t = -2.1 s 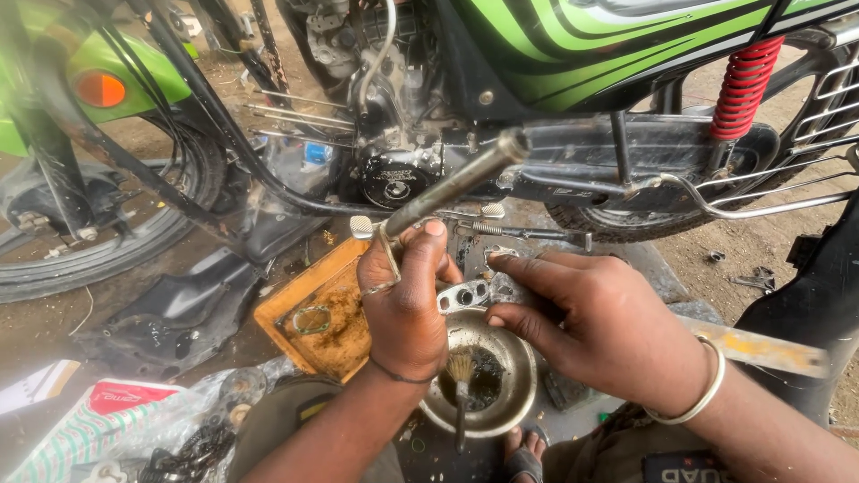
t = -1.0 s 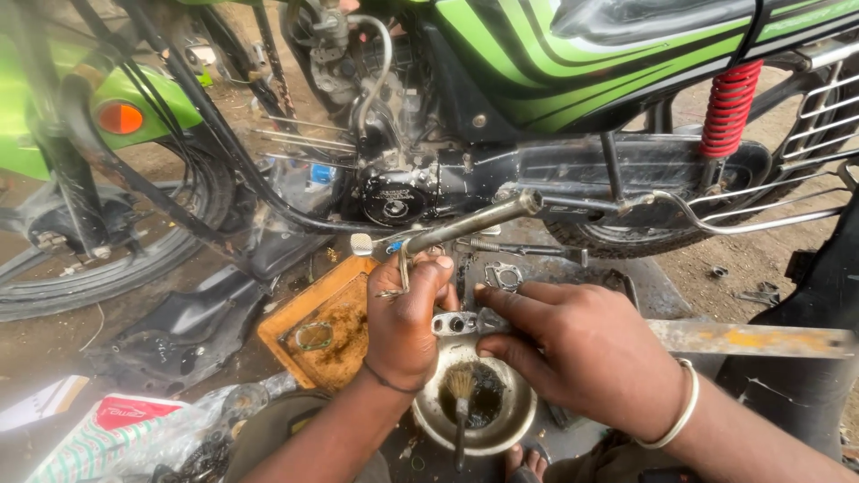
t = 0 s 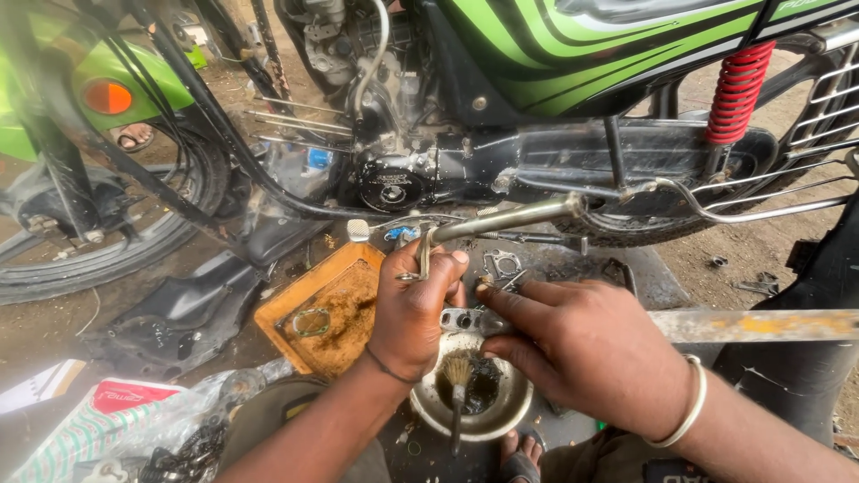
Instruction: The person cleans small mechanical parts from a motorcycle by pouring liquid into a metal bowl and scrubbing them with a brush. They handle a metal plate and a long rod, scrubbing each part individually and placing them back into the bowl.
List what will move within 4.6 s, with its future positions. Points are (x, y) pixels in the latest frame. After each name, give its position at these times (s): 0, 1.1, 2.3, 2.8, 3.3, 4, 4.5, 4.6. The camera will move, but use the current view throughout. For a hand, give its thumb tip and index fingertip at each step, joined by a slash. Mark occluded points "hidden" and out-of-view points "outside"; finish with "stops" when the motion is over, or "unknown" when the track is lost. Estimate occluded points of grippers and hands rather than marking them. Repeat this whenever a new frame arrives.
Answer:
bent metal pipe with flange: (438, 237) (442, 241) (438, 244) (430, 238) (426, 238) stops
flat steel blade with yellow patches: (671, 326) (679, 334) (668, 347) (674, 338) (667, 342) stops
left hand: (460, 258)/(458, 279) (461, 261)/(461, 281) (461, 259)/(467, 274) (455, 257)/(445, 283) (449, 257)/(441, 284) (442, 251)/(429, 272) (443, 252)/(441, 269) (442, 252)/(441, 269)

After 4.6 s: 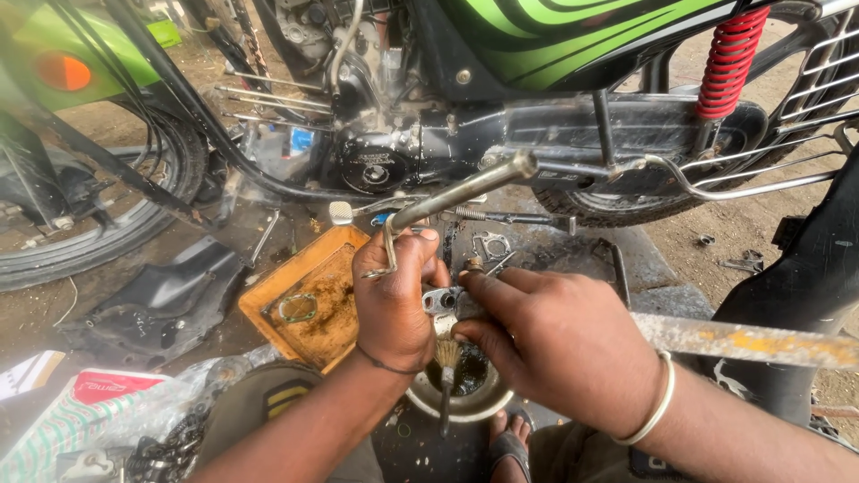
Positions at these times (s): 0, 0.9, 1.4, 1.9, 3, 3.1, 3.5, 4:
bent metal pipe with flange: (403, 221) (397, 216) (401, 236) (390, 247) (401, 241) (396, 241) (372, 229) (375, 225)
flat steel blade with yellow patches: (660, 333) (697, 315) (689, 354) (711, 380) (717, 390) (722, 386) (713, 385) (706, 388)
left hand: (426, 239)/(425, 257) (427, 236)/(417, 258) (434, 238)/(440, 251) (422, 234)/(429, 259) (428, 238)/(437, 258) (429, 239)/(440, 250) (412, 233)/(419, 238) (414, 234)/(418, 236)
right hand: (467, 336)/(463, 285) (494, 313)/(489, 256) (482, 337)/(472, 272) (478, 333)/(473, 275) (469, 320)/(483, 299) (468, 321)/(482, 298) (464, 328)/(471, 290) (460, 327)/(476, 297)

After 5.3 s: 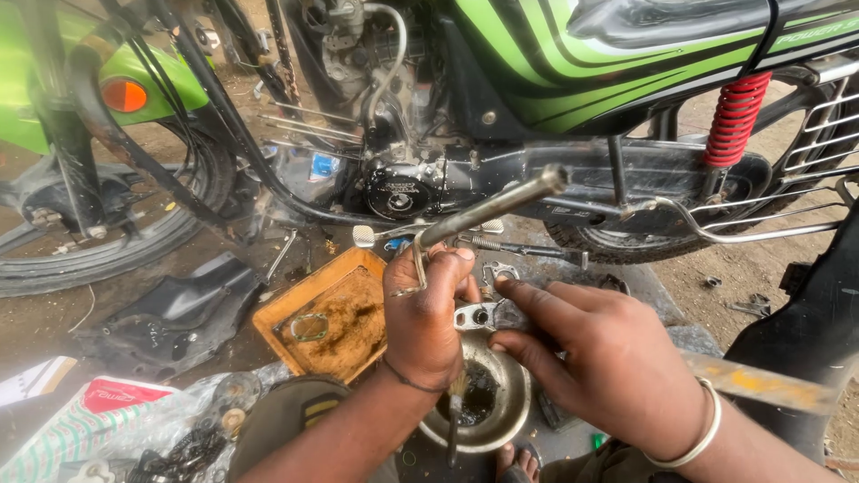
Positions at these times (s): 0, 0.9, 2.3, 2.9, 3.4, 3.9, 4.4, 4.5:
bent metal pipe with flange: (429, 239) (450, 251) (491, 281) (487, 295) (492, 281) (507, 299) (494, 263) (501, 271)
flat steel blade with yellow patches: (705, 370) (736, 353) (733, 352) (757, 343) (744, 332) (789, 354) (742, 337) (746, 337)
left hand: (462, 255)/(467, 269) (479, 266)/(487, 276) (507, 280)/(484, 308) (495, 277)/(475, 310) (502, 275)/(484, 306) (509, 283)/(495, 312) (500, 273)/(490, 297) (504, 276)/(496, 299)
right hand: (501, 348)/(502, 290) (521, 339)/(526, 293) (516, 363)/(510, 304) (545, 347)/(531, 320) (526, 365)/(512, 298) (545, 342)/(545, 321) (527, 361)/(525, 300) (527, 364)/(521, 303)

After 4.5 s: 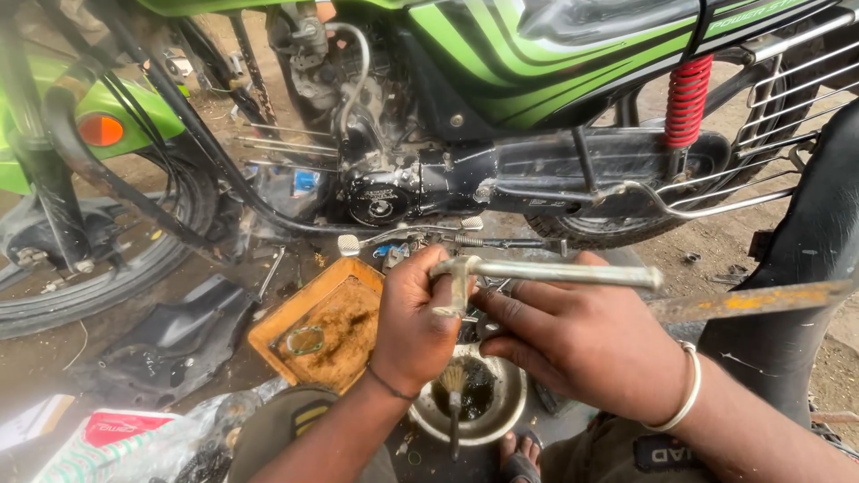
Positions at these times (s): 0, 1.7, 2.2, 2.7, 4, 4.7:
bent metal pipe with flange: (462, 268) (364, 277) (394, 307) (412, 286) (449, 293) (416, 309)
left hand: (465, 273)/(460, 296) (393, 272)/(380, 289) (403, 345)/(385, 337) (421, 321)/(397, 314) (475, 339)/(465, 262) (439, 310)/(436, 323)

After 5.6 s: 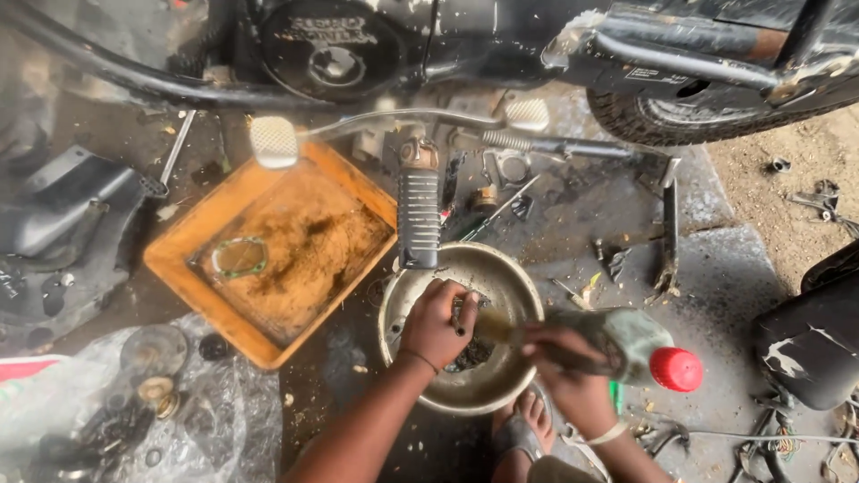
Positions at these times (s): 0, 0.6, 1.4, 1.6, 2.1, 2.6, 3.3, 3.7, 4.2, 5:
bent metal pipe with flange: (458, 315) (432, 305) (431, 307) (430, 308) (433, 307) (418, 298) (459, 294) (473, 300) (475, 289) (482, 281)
paintbrush with dark handle: (540, 343) (581, 339) (561, 337) (561, 339) (559, 338) (524, 318) (487, 366) stops
grey plastic bottle with red cap: (623, 341) (623, 341) (623, 341) (623, 341) (623, 341) (623, 341) (610, 335) (651, 323) (751, 296) (682, 266)
left hand: (475, 296)/(466, 298) (448, 283)/(436, 285) (449, 284)/(437, 286) (447, 282)/(435, 281) (447, 280)/(434, 276) (445, 269)/(430, 264) (478, 286)/(474, 278) (478, 301)/(469, 305) (483, 284)/(477, 283) (482, 279)/(470, 276)
right hand: (526, 348)/(523, 340) (577, 350)/(582, 338) (568, 347)/(576, 335) (570, 350)/(576, 341) (563, 346)/(567, 334) (531, 327)/(525, 321) (584, 337)/(609, 307) (669, 309)/(661, 316) (697, 320)/(693, 281) (639, 315)/(650, 282)

